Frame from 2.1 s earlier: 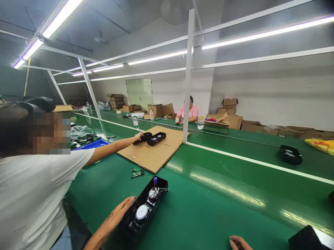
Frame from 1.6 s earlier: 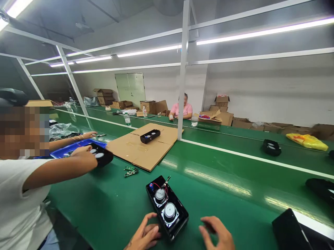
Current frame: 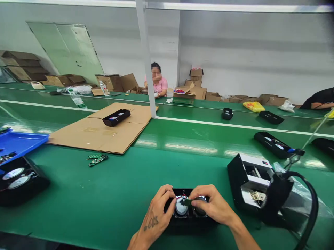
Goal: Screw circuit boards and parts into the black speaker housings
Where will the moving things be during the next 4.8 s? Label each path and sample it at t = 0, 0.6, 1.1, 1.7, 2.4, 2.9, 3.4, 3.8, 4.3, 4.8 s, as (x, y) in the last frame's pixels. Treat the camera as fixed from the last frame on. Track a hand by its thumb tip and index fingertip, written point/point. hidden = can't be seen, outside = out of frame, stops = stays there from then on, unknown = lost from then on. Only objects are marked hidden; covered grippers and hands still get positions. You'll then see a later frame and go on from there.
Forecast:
black speaker housing: (189, 208) (193, 211) (194, 204) (195, 197) (192, 197) (193, 196) (193, 206) (192, 206) (201, 209) (202, 209)
black electric screwdriver: (275, 197) (275, 197) (275, 197) (275, 197) (275, 197) (275, 197) (275, 197) (289, 205) (326, 201) outside
small green circuit board: (190, 202) hidden hidden hidden hidden hidden (191, 221) (191, 219) (203, 223) (204, 223)
left hand: (174, 199)/(176, 202) (174, 229)/(180, 220) unknown
right hand: (190, 203)/(186, 205) (194, 220)/(185, 228) unknown

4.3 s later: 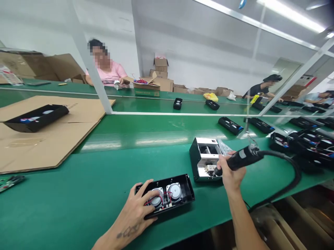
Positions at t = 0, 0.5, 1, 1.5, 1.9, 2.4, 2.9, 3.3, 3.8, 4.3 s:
black electric screwdriver: (240, 159) (242, 185) (217, 185) (264, 173) (270, 163) (240, 158) (242, 186) (219, 189) (211, 186) (208, 203)
right hand: (221, 153)/(229, 154) (215, 182)/(219, 173) (194, 183)/(199, 178) (261, 158)/(264, 156) (239, 145)/(250, 144) (217, 155)/(225, 156) (218, 183)/(220, 177) (192, 187)/(196, 183) (187, 186)/(192, 183) (179, 196)/(185, 196)

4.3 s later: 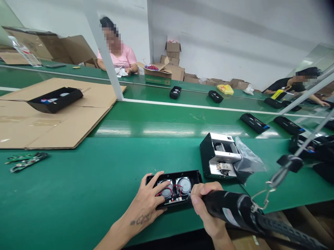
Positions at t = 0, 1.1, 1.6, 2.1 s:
black electric screwdriver: (225, 207) (255, 201) (190, 191) hidden
left hand: (165, 205)/(162, 204) (167, 207)/(163, 204) (168, 208)/(169, 203) (168, 203)/(171, 199)
right hand: (193, 195)/(200, 196) (230, 192)/(228, 188) (172, 186)/(178, 182) unknown

